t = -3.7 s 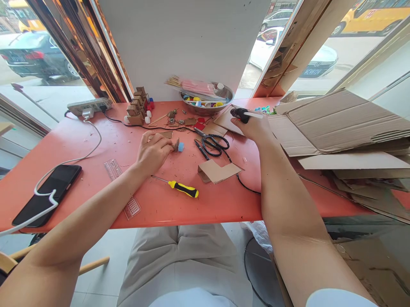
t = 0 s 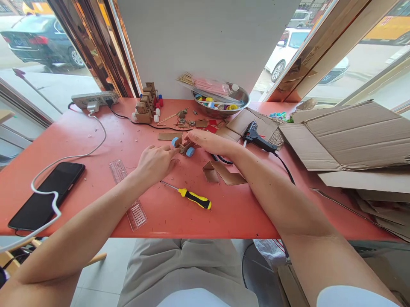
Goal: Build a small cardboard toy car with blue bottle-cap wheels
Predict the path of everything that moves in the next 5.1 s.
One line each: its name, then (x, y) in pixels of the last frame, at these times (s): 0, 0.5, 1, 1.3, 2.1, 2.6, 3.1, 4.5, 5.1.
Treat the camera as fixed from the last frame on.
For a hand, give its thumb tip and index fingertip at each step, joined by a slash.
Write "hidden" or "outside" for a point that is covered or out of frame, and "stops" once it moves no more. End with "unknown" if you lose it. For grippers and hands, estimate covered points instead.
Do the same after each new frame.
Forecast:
folded cardboard strip: (223, 173) (223, 173) (223, 173) (220, 166) (191, 164) (228, 183) (224, 172) (214, 129) (213, 129)
left hand: (172, 159)/(178, 153) (137, 116)/(133, 107) (134, 119)/(133, 115) (160, 146)/(166, 136) (182, 145)/(181, 150) (207, 187)/(212, 167) (219, 185)/(223, 163) (174, 157)/(174, 143) (171, 155)/(172, 145)
right hand: (181, 133)/(183, 145) (183, 130)/(183, 144) (203, 138)/(206, 141) (223, 166)/(220, 171) (194, 146)/(187, 147) (203, 141)/(195, 140) (209, 164)/(200, 156) (213, 114)/(214, 126) (217, 114)/(213, 125)

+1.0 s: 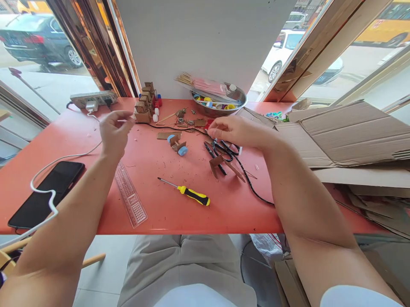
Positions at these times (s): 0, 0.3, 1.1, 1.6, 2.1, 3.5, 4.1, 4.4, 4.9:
folded cardboard strip: (225, 167) (219, 163) (193, 161) (226, 179) (221, 168) (212, 127) (212, 127) (211, 126) (208, 145)
left hand: (133, 118)/(132, 114) (159, 145)/(165, 135) (182, 144)/(180, 148) (206, 184)/(210, 165) (217, 182)/(221, 161) (173, 156)/(173, 142) (170, 154)/(171, 144) (176, 155)/(177, 141) (178, 154)/(176, 139)
right hand: (202, 137)/(205, 140) (221, 164)/(218, 169) (193, 144)/(186, 145) (202, 139)/(194, 139) (208, 161)/(199, 154) (212, 113)/(213, 125) (215, 113)/(212, 124) (213, 114)/(213, 124) (196, 127)/(207, 134)

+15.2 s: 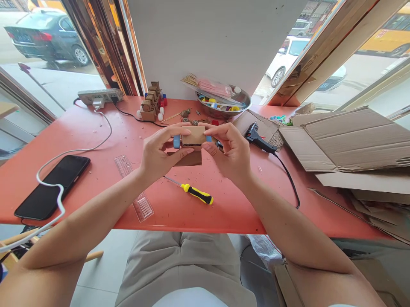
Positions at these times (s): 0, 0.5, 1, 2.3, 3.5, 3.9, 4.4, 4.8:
cardboard axle assembly with blue bottle-cap wheels: (192, 142) (192, 143) (192, 146) (193, 144) (198, 141) (195, 147) (194, 150) (193, 152)
folded cardboard strip: (192, 140) (192, 140) (192, 141) (195, 142) (205, 139) (195, 144) (183, 148) (183, 149)
left hand: (194, 149)/(190, 135) (194, 150)/(190, 138) (195, 151)/(189, 141) (190, 153)/(190, 154) (204, 155)/(194, 140) (203, 164)/(195, 142) (190, 154)/(179, 163) (190, 154)/(184, 157)
right hand: (201, 143)/(200, 138) (192, 147)/(194, 144) (195, 147)/(187, 145) (190, 145)/(181, 136) (200, 149)/(198, 128) (184, 159)/(191, 132) (183, 160)/(180, 137) (189, 157)/(182, 142)

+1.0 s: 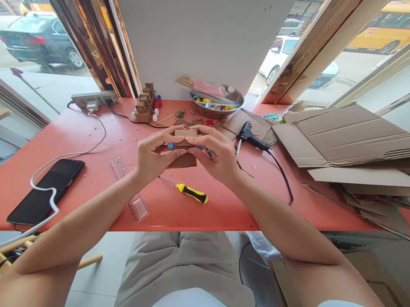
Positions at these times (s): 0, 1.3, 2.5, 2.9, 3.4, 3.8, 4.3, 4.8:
folded cardboard strip: (185, 141) (188, 142) (198, 139) (188, 144) (176, 148) (176, 149) (184, 145) (184, 149)
left hand: (188, 151)/(182, 142) (183, 153)/(184, 154) (196, 155)/(188, 140) (196, 163)/(188, 142) (181, 154)/(173, 163) (182, 154)/(178, 157) (196, 152)/(182, 147) (198, 154)/(184, 148)
right hand: (188, 147)/(181, 145) (183, 145)/(175, 137) (191, 149)/(191, 128) (177, 159)/(184, 132) (176, 160)/(173, 137) (182, 157)/(175, 142) (178, 159)/(172, 141) (179, 156)/(168, 144)

